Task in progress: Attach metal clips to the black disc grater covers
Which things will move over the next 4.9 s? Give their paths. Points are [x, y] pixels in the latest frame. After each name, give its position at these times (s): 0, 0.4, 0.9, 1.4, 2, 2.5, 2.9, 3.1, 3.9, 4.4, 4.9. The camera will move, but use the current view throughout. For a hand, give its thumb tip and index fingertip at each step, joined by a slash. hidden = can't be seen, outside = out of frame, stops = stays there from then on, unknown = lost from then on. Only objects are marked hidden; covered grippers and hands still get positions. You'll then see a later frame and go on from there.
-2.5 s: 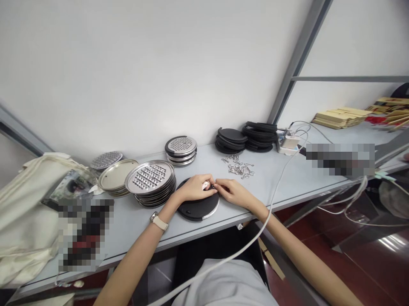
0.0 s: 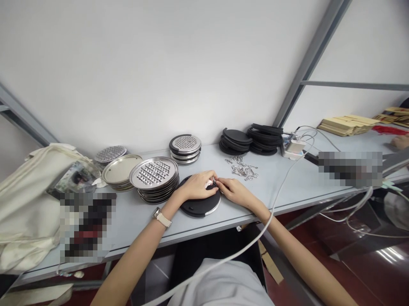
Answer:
right hand: [218, 183]/[218, 191] [219, 184]/[222, 194] [219, 185]/[221, 194] [219, 185]/[223, 194] [219, 185]/[226, 195] [220, 185]/[226, 194] [220, 185]/[226, 194] [219, 185]/[222, 194] [221, 188]/[226, 195] stops

